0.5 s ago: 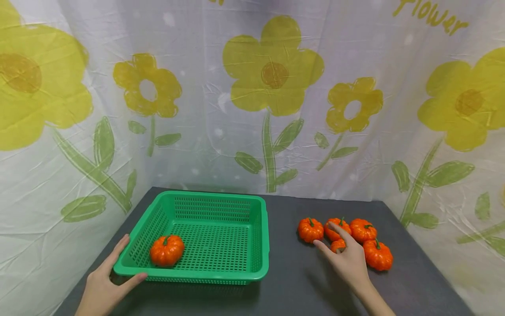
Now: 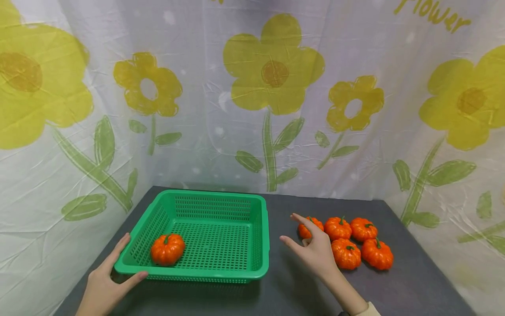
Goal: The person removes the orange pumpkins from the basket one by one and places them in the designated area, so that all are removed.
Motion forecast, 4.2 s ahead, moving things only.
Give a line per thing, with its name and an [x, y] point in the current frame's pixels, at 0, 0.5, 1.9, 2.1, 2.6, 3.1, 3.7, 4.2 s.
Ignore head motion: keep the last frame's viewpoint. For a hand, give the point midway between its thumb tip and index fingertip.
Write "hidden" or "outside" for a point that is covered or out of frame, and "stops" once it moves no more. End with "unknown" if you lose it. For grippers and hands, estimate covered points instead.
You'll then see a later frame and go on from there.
right hand: [281, 225] [255, 216] [197, 195] [191, 198] [188, 204] [183, 215] [175, 240] [170, 243]

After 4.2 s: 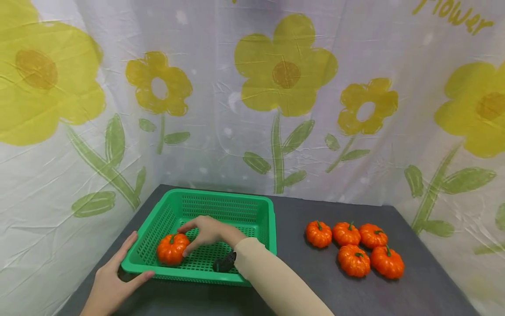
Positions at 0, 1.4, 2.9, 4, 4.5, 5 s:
small orange pumpkin: [173, 249] [173, 232] [214, 231] [266, 232] [292, 243] [309, 250]
right hand: [177, 242] [175, 229] [217, 229] [267, 233] [293, 244] [309, 253]

